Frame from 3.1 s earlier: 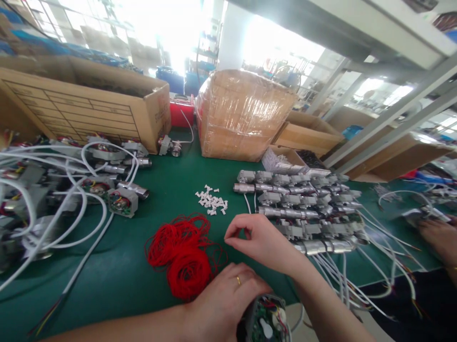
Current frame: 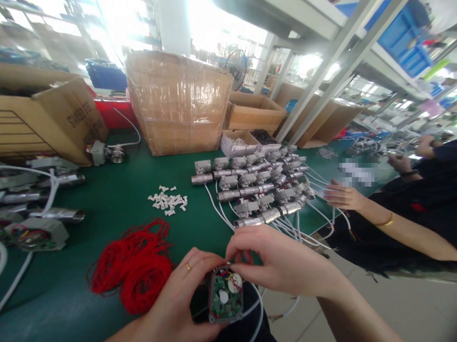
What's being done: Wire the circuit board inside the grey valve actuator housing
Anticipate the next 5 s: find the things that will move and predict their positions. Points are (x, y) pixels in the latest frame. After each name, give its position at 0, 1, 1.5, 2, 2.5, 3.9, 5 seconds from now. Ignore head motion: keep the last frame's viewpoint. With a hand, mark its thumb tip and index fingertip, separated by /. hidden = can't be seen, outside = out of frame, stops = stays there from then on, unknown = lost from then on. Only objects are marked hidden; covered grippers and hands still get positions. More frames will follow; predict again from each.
grey valve actuator with circuit board and white cable: (226, 294) (226, 289) (229, 289) (228, 292) (227, 293) (229, 289) (227, 279)
thin red rubber sealing ring: (234, 276) (227, 285) (228, 287) (228, 290) (227, 292) (229, 289) (227, 279)
left hand: (217, 310)/(227, 270) (218, 312)/(216, 260) (227, 257)/(232, 269) (230, 258)/(229, 273) (225, 261)/(226, 271) (223, 282)/(226, 260) (224, 305)/(218, 253)
right hand: (236, 269)/(232, 273) (235, 265)/(234, 271) (236, 262)/(238, 268) (231, 262)/(230, 269) (233, 267)/(235, 267) (236, 300)/(234, 280) (238, 312)/(233, 265)

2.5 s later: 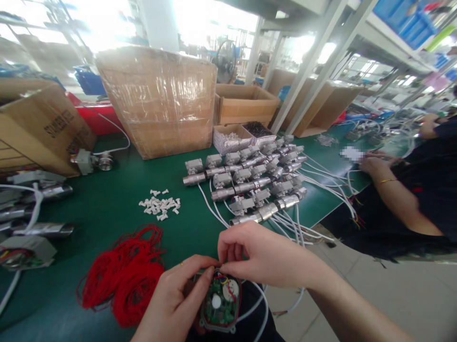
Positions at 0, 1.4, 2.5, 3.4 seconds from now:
grey valve actuator with circuit board and white cable: (220, 301) (223, 296) (223, 284) (222, 283)
thin red rubber sealing ring: (220, 299) (223, 296) (223, 284) (222, 283)
left hand: (217, 267)/(222, 276) (215, 290)/(220, 264) (219, 312)/(214, 256) (219, 307)/(214, 263)
right hand: (226, 272)/(227, 273) (229, 309)/(230, 285) (233, 320)/(228, 269) (223, 312)/(227, 257)

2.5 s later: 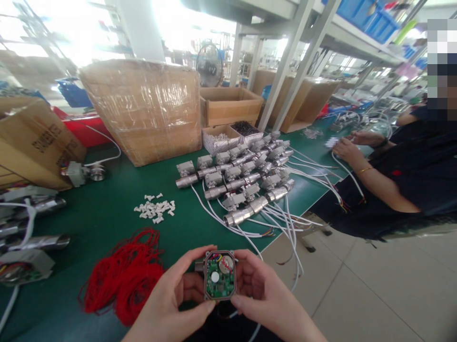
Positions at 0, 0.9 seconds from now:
right hand: (230, 305)/(224, 261) (220, 300)/(222, 251)

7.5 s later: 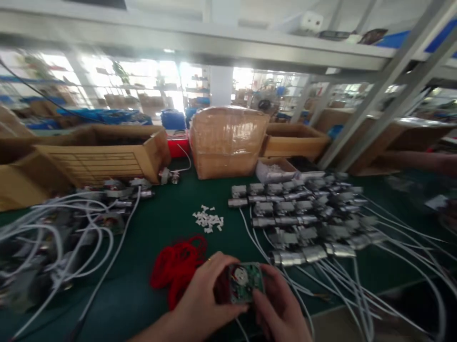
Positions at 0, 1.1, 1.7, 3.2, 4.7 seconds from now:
grey valve actuator with circuit board and white cable: (245, 283) (253, 294) (255, 328) (255, 321) (259, 309)
left hand: (244, 305)/(242, 273) (254, 329)/(248, 265) outside/(266, 305) (275, 316)/(261, 313) (258, 322)/(260, 287)
right hand: (261, 286)/(257, 270) (248, 319)/(262, 283) outside/(251, 299) outside/(247, 299) (255, 332)/(256, 286)

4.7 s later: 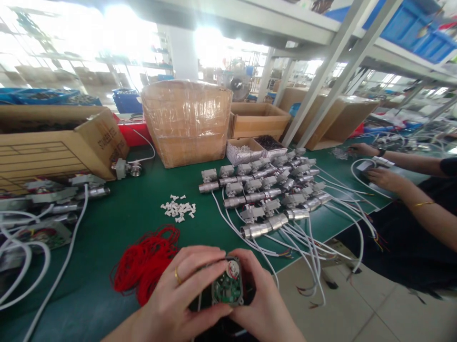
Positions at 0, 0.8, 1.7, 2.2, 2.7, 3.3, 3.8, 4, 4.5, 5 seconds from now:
small white plastic indicator piece: hidden hidden (211, 217) (251, 270) (254, 276) (234, 283) (236, 281) (238, 280) (233, 278) (228, 278)
left hand: (224, 295)/(225, 264) (225, 315)/(222, 266) (218, 301)/(221, 258) (214, 293)/(225, 257) (214, 292)/(224, 257) (216, 293)/(225, 256) stops
right hand: (227, 303)/(226, 263) (220, 222)/(210, 220) (217, 220)/(209, 222) (249, 270)/(252, 271) (256, 280)/(253, 277) (233, 287)/(237, 287) (235, 287)/(241, 282) (235, 285)/(241, 279) (234, 280)/(235, 280) (235, 286)/(224, 282)

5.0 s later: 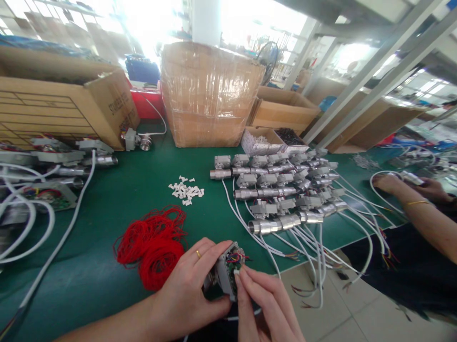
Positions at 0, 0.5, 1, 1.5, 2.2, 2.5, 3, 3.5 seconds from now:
grey valve actuator with circuit board and white cable: (228, 271) (236, 270) (243, 264) (241, 264) (241, 265) (234, 262) (232, 266) (230, 271)
small white plastic indicator piece: (237, 273) (247, 269) (252, 260) (251, 260) (251, 261) (245, 257) (230, 267) (227, 272)
left hand: (223, 282)/(236, 248) (231, 282)/(240, 245) (238, 272)/(243, 240) (236, 273)/(243, 242) (239, 275)/(242, 241) (235, 276)/(242, 242) (216, 278)/(240, 249) (227, 270)/(241, 256)
right hand: (242, 280)/(235, 277) (248, 273)/(250, 275) (257, 264)/(256, 262) (252, 263)/(254, 262) (252, 266)/(250, 270) (253, 266)/(245, 263) (232, 286)/(241, 240) (224, 281)/(237, 251)

